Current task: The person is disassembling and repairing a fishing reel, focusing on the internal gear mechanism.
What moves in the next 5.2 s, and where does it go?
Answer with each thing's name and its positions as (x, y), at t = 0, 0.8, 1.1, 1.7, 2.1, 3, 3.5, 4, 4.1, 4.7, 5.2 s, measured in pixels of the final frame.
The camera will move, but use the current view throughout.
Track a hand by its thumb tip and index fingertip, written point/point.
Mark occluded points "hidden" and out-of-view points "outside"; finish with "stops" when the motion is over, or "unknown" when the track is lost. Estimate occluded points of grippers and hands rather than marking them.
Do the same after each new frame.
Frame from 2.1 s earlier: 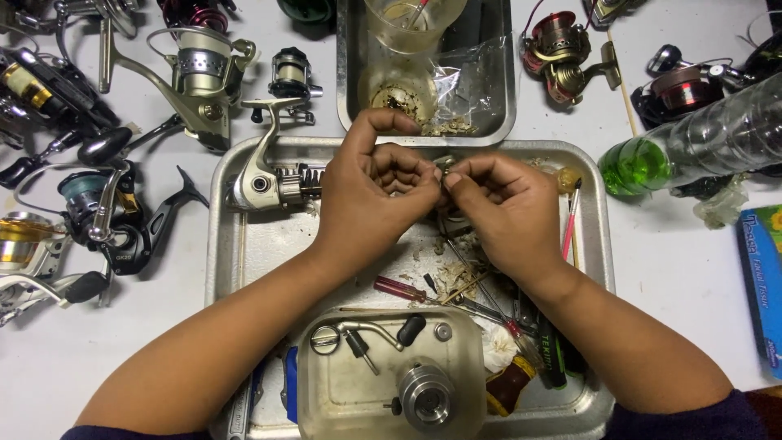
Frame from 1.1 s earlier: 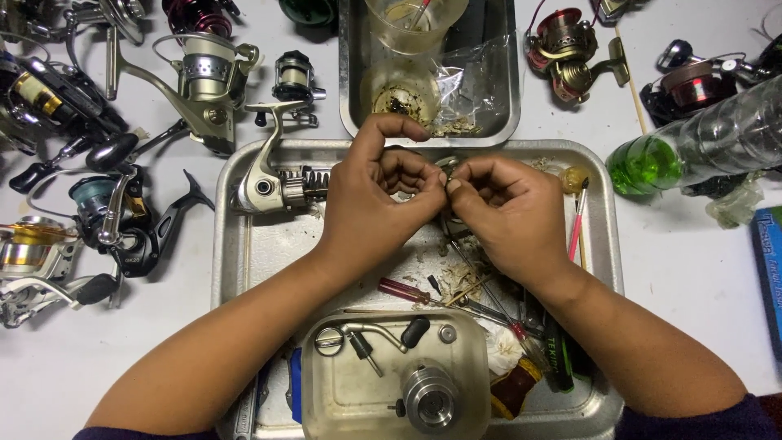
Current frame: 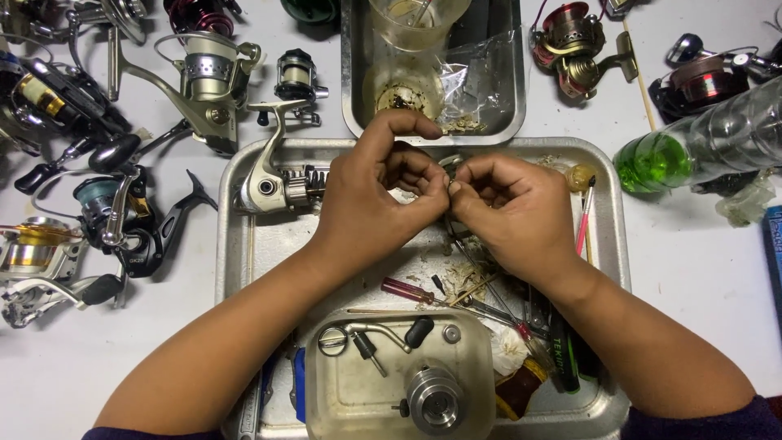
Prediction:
small metal reel gear: (450, 183) (450, 178) (452, 173) (451, 178) (449, 193) (450, 173) (446, 173) (443, 184) (443, 195) (451, 166) (458, 172)
left hand: (442, 189)/(434, 135) (445, 179)/(431, 140) (444, 175)/(423, 135) (446, 185)/(432, 135) (439, 196)/(443, 154) (445, 169)/(418, 132) (440, 175)/(421, 133) (439, 189)/(424, 143) (433, 201)/(437, 156) (431, 159)/(419, 101) (452, 188)/(445, 115)
right hand: (454, 188)/(453, 185) (451, 185)/(453, 179) (457, 182)/(457, 174) (457, 187)/(456, 185) (451, 199)/(449, 191) (456, 176)/(458, 168) (453, 183)/(453, 172) (448, 186)/(447, 182) (447, 195)/(442, 192) (459, 172)/(462, 163) (460, 193)/(467, 185)

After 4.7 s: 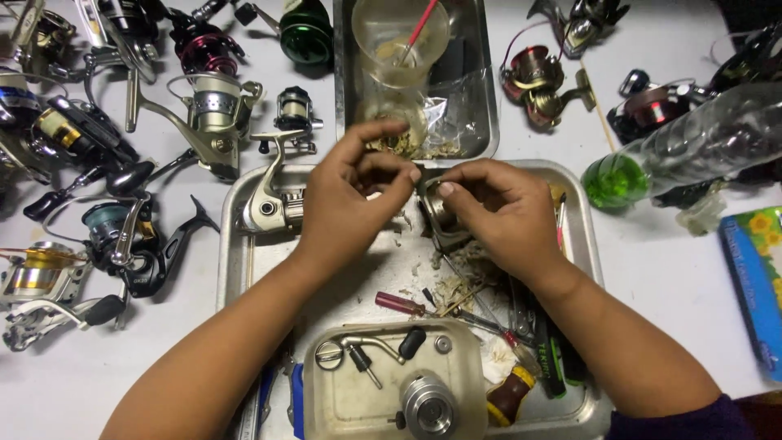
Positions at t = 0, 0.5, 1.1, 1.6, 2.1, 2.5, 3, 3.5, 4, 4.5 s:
left hand: (417, 178)/(405, 129) (437, 203)/(428, 140) (425, 198)/(416, 144) (422, 196)/(413, 143) (430, 199)/(428, 142) (439, 202)/(428, 147) (438, 199)/(439, 174) (434, 196)/(441, 173) (435, 196)/(437, 170) (432, 190)/(435, 169)
right hand: (443, 190)/(445, 182) (443, 207)/(449, 199) (434, 204)/(434, 183) (439, 198)/(434, 189) (437, 196)/(438, 176) (432, 206)/(436, 187) (439, 197)/(443, 184) (439, 196)/(438, 185) (435, 202)/(436, 191) (435, 192)/(433, 185)

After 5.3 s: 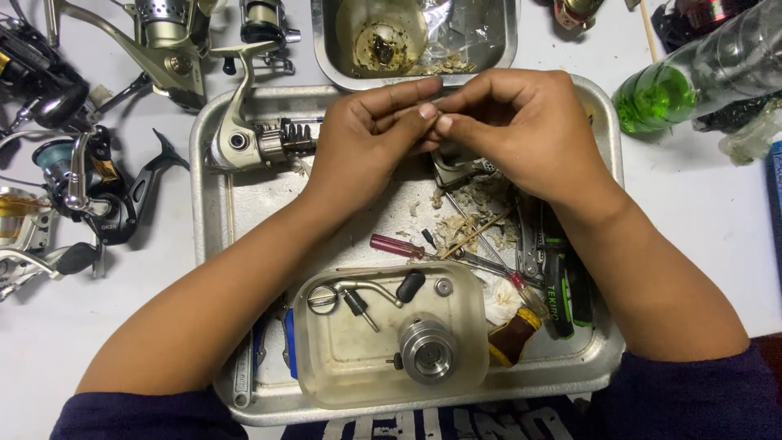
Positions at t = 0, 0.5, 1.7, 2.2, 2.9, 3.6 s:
small metal reel gear: (437, 115) (436, 109) (449, 103) (442, 114) (433, 90) (475, 193)
left hand: (435, 114)/(441, 84) (435, 117)/(444, 87) (433, 122)/(443, 100) (437, 131)/(442, 90) (417, 100)/(422, 86) (367, 209)/(378, 197)
right hand: (435, 123)/(439, 117) (435, 116)/(446, 113) (461, 94)/(454, 80) (455, 107)/(453, 97) (453, 99)/(446, 84) (481, 207)/(465, 179)

